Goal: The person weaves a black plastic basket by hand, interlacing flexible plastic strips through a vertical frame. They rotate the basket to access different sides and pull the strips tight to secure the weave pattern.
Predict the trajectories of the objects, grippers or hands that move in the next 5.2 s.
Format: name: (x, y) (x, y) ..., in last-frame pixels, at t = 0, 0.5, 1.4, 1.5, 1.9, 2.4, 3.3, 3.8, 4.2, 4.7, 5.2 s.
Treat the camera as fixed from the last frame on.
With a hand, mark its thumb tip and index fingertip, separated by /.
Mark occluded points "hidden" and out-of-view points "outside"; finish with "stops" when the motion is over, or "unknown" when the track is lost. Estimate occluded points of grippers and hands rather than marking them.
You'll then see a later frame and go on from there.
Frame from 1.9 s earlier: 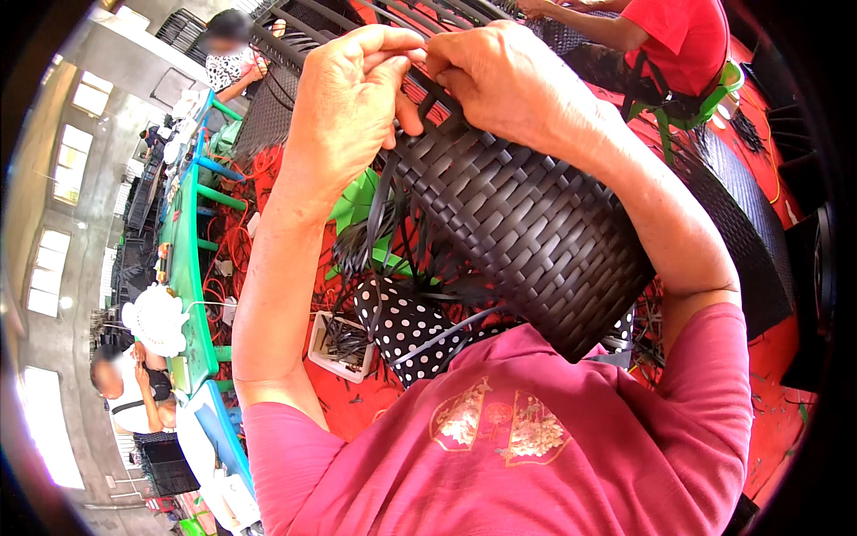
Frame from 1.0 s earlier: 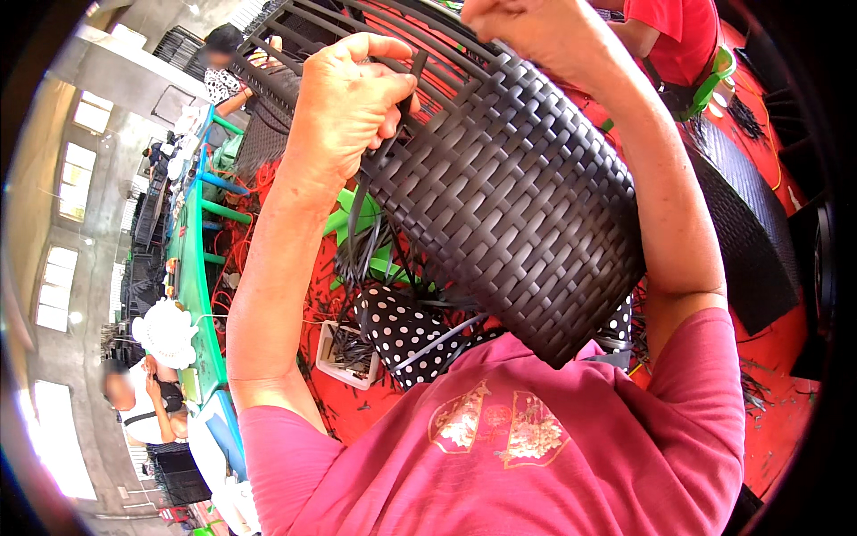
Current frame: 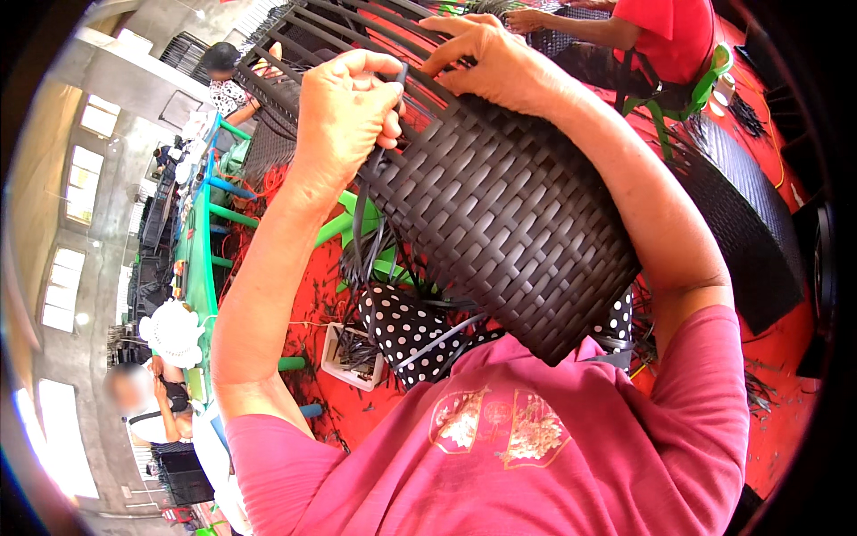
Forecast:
black woven plastic basket: (462, 167) (449, 161) (460, 148) (461, 153) (472, 154) (473, 162) (475, 163) (474, 147) (474, 151) (464, 141) (451, 162)
black plastic weaving strip: (399, 83) (404, 91) (440, 58) (441, 52) (426, 32) (439, 41) (458, 51) (501, 20) (526, 41) (579, 49) (526, 49)
left hand: (405, 83)/(403, 69) (396, 86)/(396, 77) (407, 43)/(410, 37) (437, 31)/(443, 30) (431, 40)/(428, 37) (428, 54)/(436, 33) (447, 60)/(448, 43) (448, 74)/(447, 53) (537, 206)/(515, 124) (527, 211)/(512, 166) (530, 220)/(515, 172)
right hand: (447, 76)/(429, 65) (444, 89)/(427, 71) (457, 25)/(459, 33) (458, 11)/(456, 27) (499, 28)/(486, 17) (473, 52)/(470, 49) (474, 48)/(461, 36) outside (502, 49)/(507, 45) (710, 38)/(713, 20) (536, 16)/(547, 32)

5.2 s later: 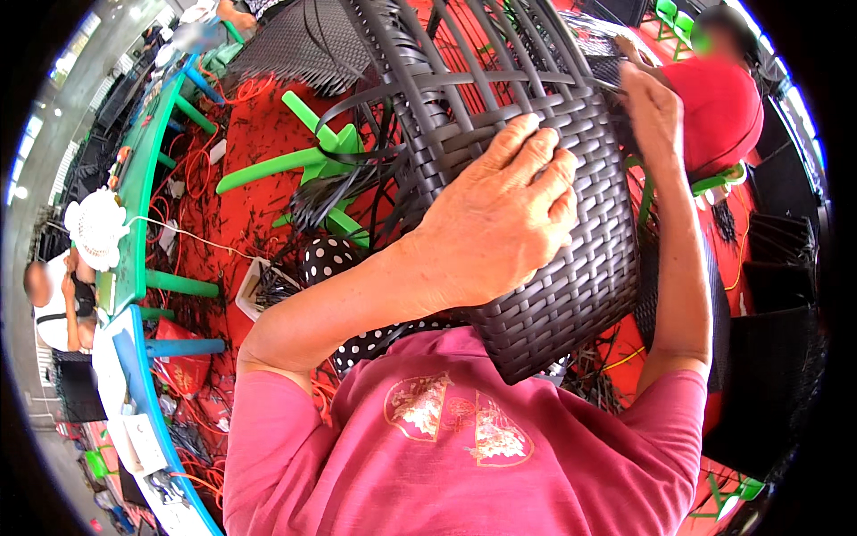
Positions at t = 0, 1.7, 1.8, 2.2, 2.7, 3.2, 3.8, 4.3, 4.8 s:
black woven plastic basket: (502, 154) (431, 175) (430, 175) (443, 177) (475, 182) (467, 193) (490, 175) (510, 165) (520, 169)
black plastic weaving strip: (596, 84) (436, 122) (435, 122) (439, 134) (449, 157) (451, 165) (485, 143) (594, 107) (593, 116)
left hand: (553, 243)/(564, 195) (413, 140)/(411, 123) (412, 140)/(410, 124) (410, 134)/(400, 133) (398, 132)/(442, 127) (414, 162)/(449, 139) (402, 175)/(431, 147) (395, 175)/(413, 137) (390, 179)/(410, 135)
right hand: (626, 67)/(621, 82) (457, 114)/(457, 89) (455, 119)/(458, 94) (459, 132)/(472, 119) (472, 153)/(485, 136) (476, 156)/(485, 137) (597, 68)/(589, 58) (610, 85)/(582, 106) (609, 94)/(625, 128)

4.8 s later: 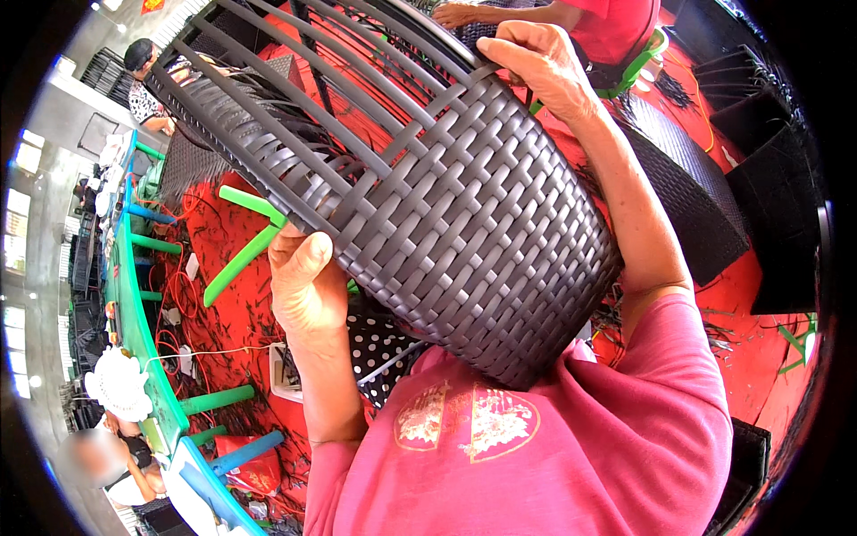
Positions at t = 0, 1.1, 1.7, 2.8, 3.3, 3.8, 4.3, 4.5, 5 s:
black woven plastic basket: (428, 167) (398, 215) (395, 220) (386, 222) (385, 215) (406, 189) (436, 162) (443, 155) (453, 148)
black plastic weaving strip: (479, 72) (361, 181) (349, 174) (346, 172) (347, 164) (371, 162) (401, 144) hidden hidden
left hand: (312, 246)/(314, 194) (319, 221)/(320, 194) (311, 196)/(324, 178) (279, 193)/(307, 177) (257, 193)/(306, 179) (340, 206)/(345, 192) (360, 188)/(376, 170) (346, 175)/(379, 171) (358, 168)/(381, 181)
right hand: (483, 42)/(516, 65) (413, 155)/(392, 144) (410, 178)/(373, 137) (406, 263)/(372, 239) (406, 250)/(372, 228) (432, 122)/(434, 52) (502, 32)/(517, 24) (514, 23)/(533, 41) (519, 13)/(530, 50)

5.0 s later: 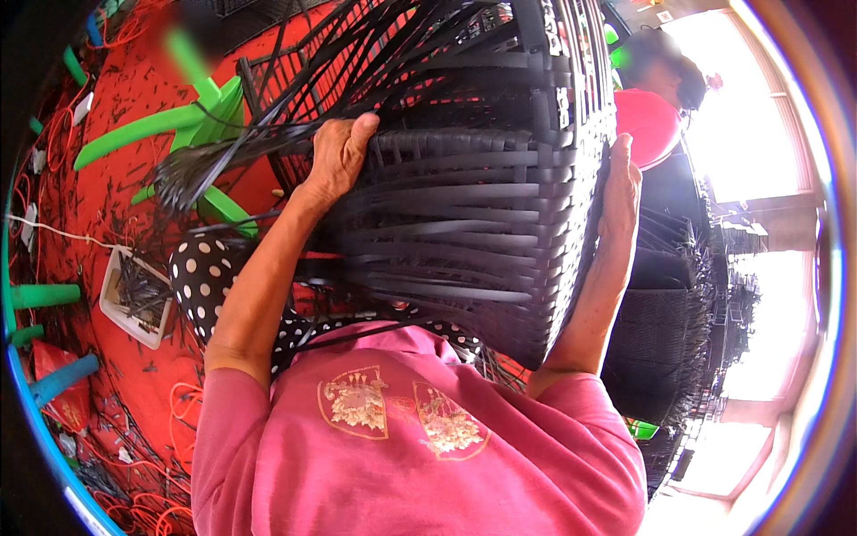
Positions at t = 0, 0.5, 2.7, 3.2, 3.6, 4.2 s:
black woven plastic basket: (475, 167) (512, 206) hidden hidden hidden hidden
left hand: (370, 114)/(361, 138) (440, 123)/(407, 152) unknown
right hand: (626, 132)/(592, 148) (642, 174)/(617, 189) outside outside unknown

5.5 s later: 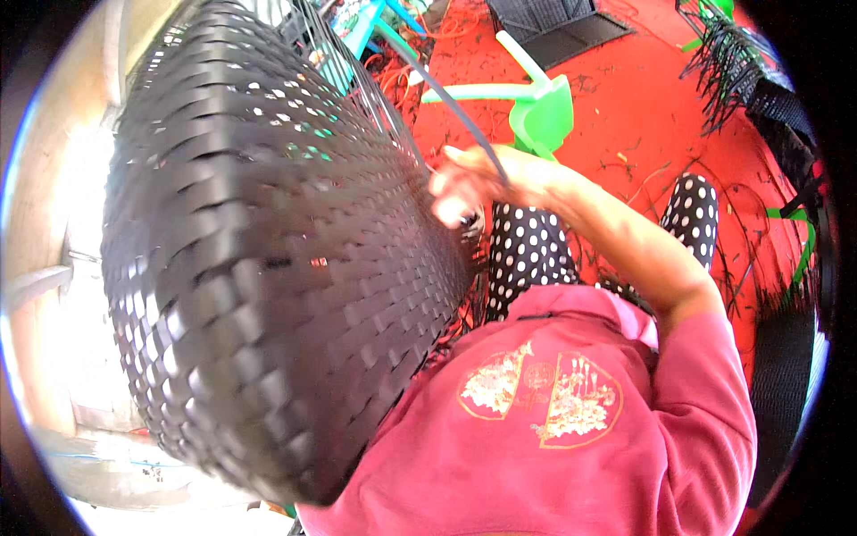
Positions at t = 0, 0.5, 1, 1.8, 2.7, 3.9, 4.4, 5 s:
black woven plastic basket: (281, 241) (454, 109) (460, 115) (570, 153) (568, 162) (588, 167) (573, 178) (542, 191)
black plastic weaving strip: (462, 114) (601, 33) (660, 11) hidden hidden hidden hidden hidden
left hand: (244, 159)/(258, 176) (320, 114)/(330, 134) (338, 103)/(364, 117) (561, 26)/(532, 54) (621, 34)/(598, 61) (626, 253)/(630, 146) (514, 248)/(534, 185) (535, 280)/(479, 236)

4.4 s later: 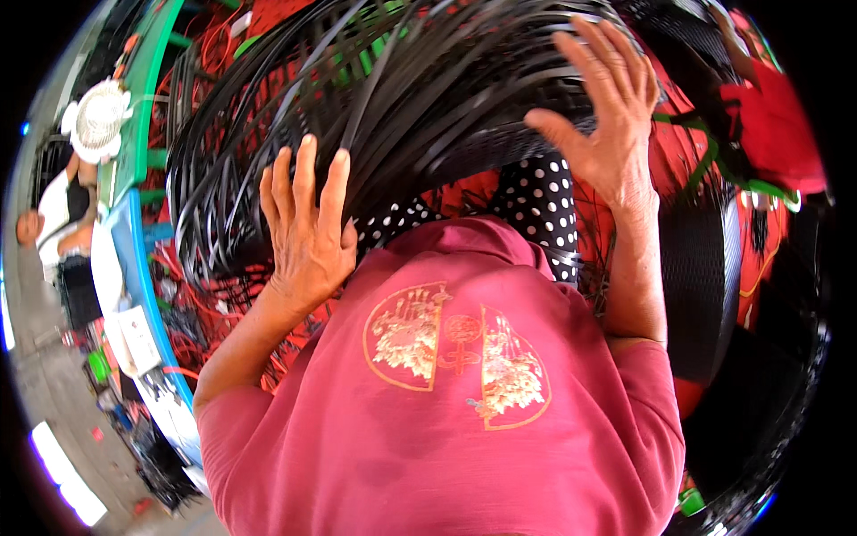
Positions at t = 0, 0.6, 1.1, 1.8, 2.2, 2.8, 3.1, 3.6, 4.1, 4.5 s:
black woven plastic basket: (408, 100) (375, 120) (375, 120) (375, 120) (375, 120) (375, 120) (375, 120) (404, 123) (408, 117) (403, 123)
black plastic weaving strip: hidden hidden hidden hidden hidden hidden hidden (382, 152) (369, 156) (365, 145)
left hand: (341, 216)/(341, 147) (376, 240)/(296, 218) (317, 235)/(254, 254) (242, 265)/(213, 262) (85, 235)/(70, 220) (156, 152)/(154, 146) (290, 116)/(291, 99) (326, 141)/(318, 124) (354, 155)/(348, 135) (362, 160)/(350, 143)
right hand: (538, 106)/(559, 35) (349, 195)/(287, 192) (327, 189)/(293, 189) (326, 175)/(273, 158) (294, 92)/(249, 82) (327, 16)/outside outside (424, 139)/(413, 124) (392, 151)/(395, 138) (388, 157)/(370, 131)

